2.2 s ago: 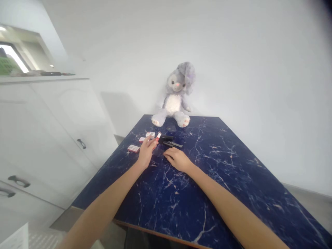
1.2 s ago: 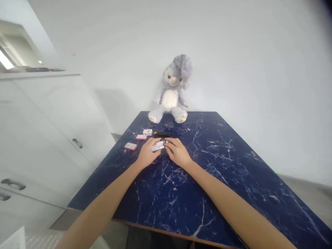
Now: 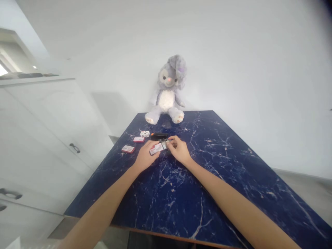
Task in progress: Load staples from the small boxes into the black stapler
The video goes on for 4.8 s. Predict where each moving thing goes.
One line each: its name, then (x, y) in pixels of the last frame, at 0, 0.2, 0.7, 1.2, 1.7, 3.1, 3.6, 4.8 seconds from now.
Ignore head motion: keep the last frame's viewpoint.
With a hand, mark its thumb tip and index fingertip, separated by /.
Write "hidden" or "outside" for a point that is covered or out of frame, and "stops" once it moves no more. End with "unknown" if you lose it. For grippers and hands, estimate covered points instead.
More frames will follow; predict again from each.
red and white staple box: (157, 149) (157, 148) (157, 149) (150, 146) hidden hidden hidden hidden
red and white staple box: (139, 139) (139, 139) (139, 139) (139, 139) (139, 139) (139, 139) (140, 139) (146, 141)
left hand: (158, 152)/(159, 143) (158, 153)/(160, 143) (160, 152)/(163, 144) (153, 144)/(151, 141) (134, 141)/(129, 141) (141, 139)/(138, 137) (143, 138)/(140, 132) (147, 142)/(148, 134)
right hand: (168, 143)/(168, 140) (167, 144)/(165, 145) (165, 148)/(164, 146) (160, 150)/(158, 149) (160, 153)/(158, 151) (157, 157)/(155, 158) (158, 157)/(155, 158) (157, 159)/(154, 161)

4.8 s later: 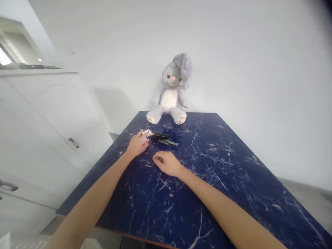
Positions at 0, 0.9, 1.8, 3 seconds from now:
left hand: (147, 142)/(148, 134) (149, 146)/(150, 135) (149, 147)/(147, 141) (148, 145)/(147, 140)

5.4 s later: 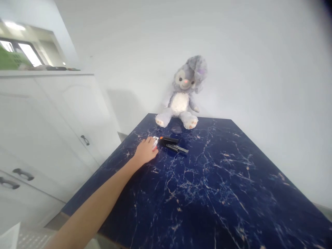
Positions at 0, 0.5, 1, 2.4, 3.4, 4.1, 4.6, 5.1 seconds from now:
black stapler: (171, 142) (171, 142) (171, 142) (166, 142) (185, 158) (183, 159) (189, 164) (189, 164)
red and white staple box: hidden hidden hidden hidden (170, 166) (170, 166) (175, 177) (175, 185)
red and white staple box: hidden hidden hidden (155, 146) (163, 154) (168, 157) stops
small white printed box: (156, 140) (154, 140) (155, 141) (155, 137) (173, 149) stops
left hand: (155, 148)/(154, 140) (155, 149)/(154, 141) (155, 149)/(155, 142) (159, 148)/(159, 136) (156, 144)/(152, 149) (166, 159)/(165, 155) (174, 180)/(175, 168) (167, 158)/(169, 155)

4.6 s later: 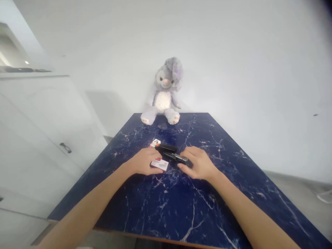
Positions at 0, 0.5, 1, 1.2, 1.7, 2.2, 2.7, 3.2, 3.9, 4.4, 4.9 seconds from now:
red and white staple box: (160, 164) (161, 172) (163, 169) (161, 169) (168, 155) (163, 152) (163, 152) (169, 155) (168, 150) (174, 160) (175, 169)
red and white staple box: (155, 151) (156, 151) (152, 147) (154, 149) (157, 153) (161, 159) stops
left hand: (161, 168)/(161, 158) (154, 152)/(156, 148) (152, 149)/(152, 147) (153, 151)/(153, 149) (160, 151)/(166, 150) (157, 149)/(159, 149) (154, 149)/(158, 148) (161, 156)/(163, 154) (158, 151)/(158, 149) (171, 172)/(170, 154) (175, 177)/(176, 158)
right hand: (181, 163)/(183, 159) (172, 167)/(178, 169) (166, 173)/(164, 166) (166, 174)/(163, 165) (170, 162)/(169, 151) (172, 159)/(173, 148) (175, 156)/(173, 153) (181, 149)/(180, 152) (189, 144)/(183, 143) (181, 150)/(175, 149) (179, 157)/(172, 156)

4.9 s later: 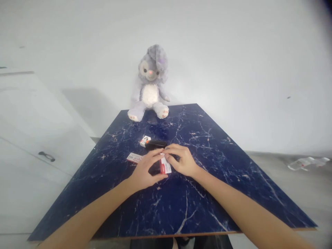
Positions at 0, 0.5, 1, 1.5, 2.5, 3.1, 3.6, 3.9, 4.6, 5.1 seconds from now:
red and white staple box: (165, 165) (168, 171) stops
left hand: (166, 173)/(165, 154) (167, 180)/(172, 163) (152, 152)/(153, 139) (149, 150)/(153, 141) (147, 149)/(152, 142) (147, 149)/(152, 142) (147, 149)/(152, 142) (147, 149)/(152, 142) (149, 158)/(147, 153) (148, 152)/(151, 142)
right hand: (168, 153)/(161, 152) (177, 137)/(182, 132) (169, 150)/(172, 151) (171, 150)/(169, 150) (170, 150)/(170, 149) (172, 146)/(169, 143) (171, 150)/(168, 145) (171, 150)/(169, 144) (174, 152)/(167, 154) (181, 147)/(176, 144)

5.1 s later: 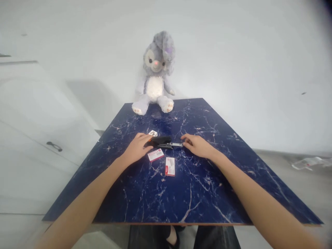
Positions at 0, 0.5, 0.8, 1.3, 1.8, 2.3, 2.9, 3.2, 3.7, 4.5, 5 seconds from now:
black stapler: (162, 142) (164, 147) (166, 148) (169, 150) (177, 137) (171, 140) (179, 141) (178, 141) (177, 147) stops
red and white staple box: hidden hidden (135, 148) (135, 148) (135, 148) (135, 148) (144, 149) (150, 151) (168, 156) stops
red and white staple box: (156, 155) (156, 155) (156, 155) (156, 155) (156, 155) (156, 155) (156, 155) (156, 155) (156, 155) (189, 188) (179, 193)
small white printed box: (153, 133) (153, 133) (153, 133) (153, 133) (158, 143) (165, 142) stops
left hand: (152, 147)/(155, 137) (157, 155)/(157, 147) (160, 156)/(160, 148) (162, 156)/(163, 148) (156, 148)/(160, 141) (162, 146)/(163, 139) (149, 159)/(146, 152) (156, 158)/(153, 148) (172, 163)/(168, 153) (184, 179)/(173, 162) (172, 177)/(171, 168)
right hand: (185, 143)/(181, 140) (191, 128)/(187, 123) (185, 131)/(180, 125) (182, 135)/(175, 127) (177, 143)/(173, 133) (173, 146)/(170, 137) (179, 149)/(175, 139) (179, 150)/(174, 139) stops

